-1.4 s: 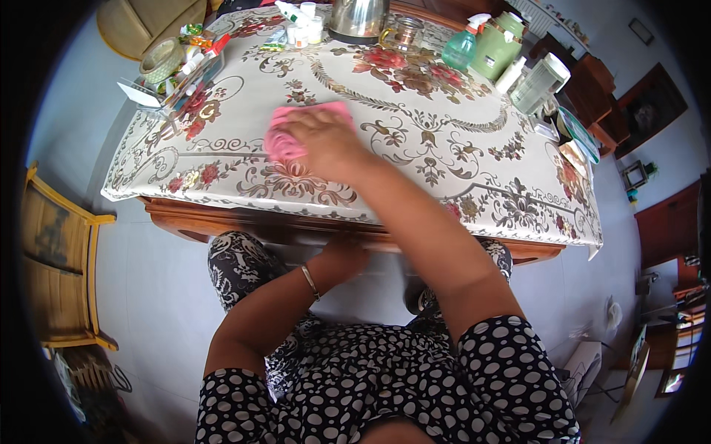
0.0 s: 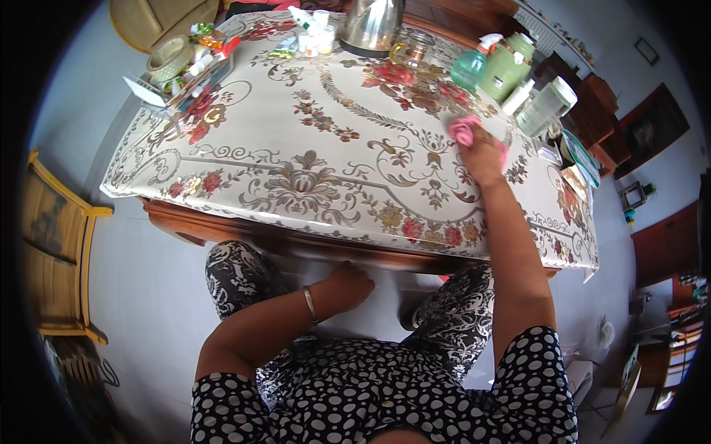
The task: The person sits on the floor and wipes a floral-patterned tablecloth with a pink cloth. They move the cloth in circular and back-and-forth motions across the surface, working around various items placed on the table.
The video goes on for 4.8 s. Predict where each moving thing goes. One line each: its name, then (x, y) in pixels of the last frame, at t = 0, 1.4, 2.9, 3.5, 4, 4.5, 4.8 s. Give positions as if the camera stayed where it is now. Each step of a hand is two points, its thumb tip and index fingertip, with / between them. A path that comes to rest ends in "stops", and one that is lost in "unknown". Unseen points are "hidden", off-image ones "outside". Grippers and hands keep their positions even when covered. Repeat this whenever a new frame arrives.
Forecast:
pink cloth: (475, 139) (560, 208) (490, 119) (496, 112) (488, 140) (516, 178) (518, 143)
left hand: (360, 297)/(359, 290) (349, 289)/(352, 272) (360, 305)/(364, 295) stops
right hand: (462, 140)/(469, 124) (551, 206)/(562, 205) (480, 120)/(487, 109) (483, 109)/(493, 102) (478, 148)/(484, 129) (506, 187)/(511, 166) (507, 144)/(516, 134)

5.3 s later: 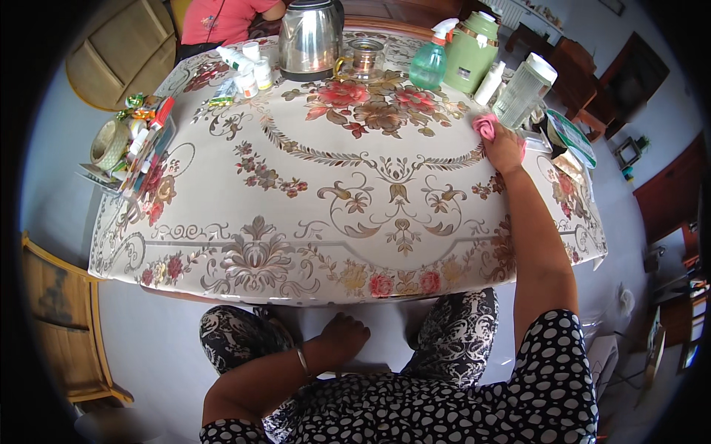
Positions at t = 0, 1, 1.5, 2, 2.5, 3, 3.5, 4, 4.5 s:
pink cloth: (495, 132) (450, 133) (428, 105) (352, 98) (307, 97) (264, 110) (204, 149) (349, 101) (535, 184)
left hand: (357, 346)/(359, 335) (356, 348)/(357, 338) (362, 352)/(365, 345) (363, 354)/(362, 351) (361, 356)/(360, 351) (360, 355)/(359, 351) (357, 339)/(355, 339) (356, 325)/(353, 326) (355, 333)/(353, 326)
right hand: (483, 136)/(492, 123) (440, 142)/(443, 121) (409, 108)/(420, 93) (333, 105)/(344, 88) (290, 108)/(299, 88) (248, 127)/(252, 106) (197, 171)/(193, 148) (335, 113)/(344, 92) (523, 186)/(537, 174)

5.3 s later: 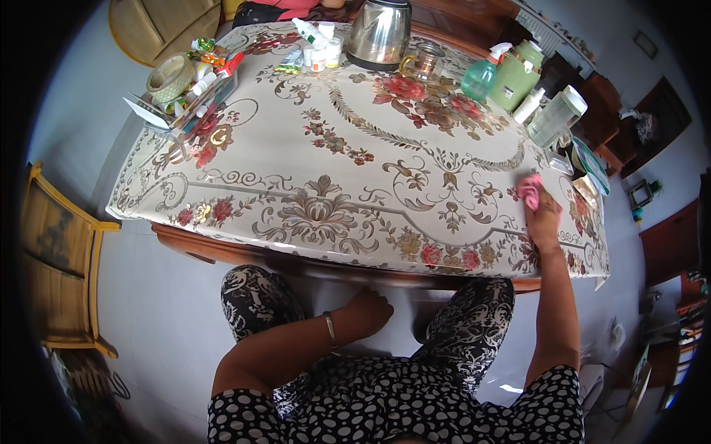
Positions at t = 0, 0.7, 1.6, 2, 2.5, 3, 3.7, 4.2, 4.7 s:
pink cloth: (534, 193) (322, 126) (490, 188) (590, 244) (556, 217) (413, 169) (241, 177) (406, 220) (578, 242)
left hand: (379, 320)/(378, 314) (387, 317)/(383, 318) (373, 308)/(371, 304) (373, 309)/(370, 308) (378, 316)/(375, 315) (384, 316)/(380, 318) (399, 283)/(406, 267) (371, 302)/(378, 289) (366, 314)/(369, 302)
right hand: (528, 202)/(536, 183) (304, 149)/(303, 119) (484, 206)/(487, 180) (576, 241)/(586, 236) (547, 223)/(559, 208) (404, 192)/(398, 159) (238, 206)/(220, 176) (396, 250)/(385, 214) (573, 248)/(580, 239)

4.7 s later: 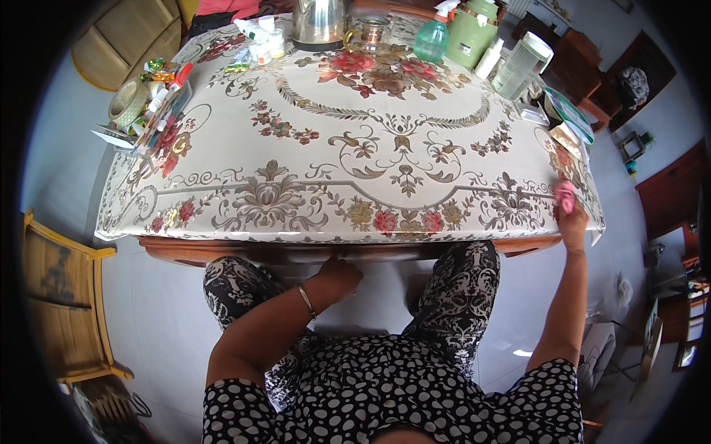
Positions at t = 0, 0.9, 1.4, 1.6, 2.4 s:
pink cloth: (567, 198) (385, 209) (206, 214) (197, 214) (485, 216)
left hand: (351, 292)/(352, 280) (366, 290)/(364, 288) (369, 282)/(368, 276) (359, 283)/(358, 276) (349, 292)/(354, 275)
right hand: (563, 204)/(568, 194) (385, 234)/(364, 201) (206, 239)/(186, 230) (193, 242)/(179, 234) (484, 235)/(478, 203)

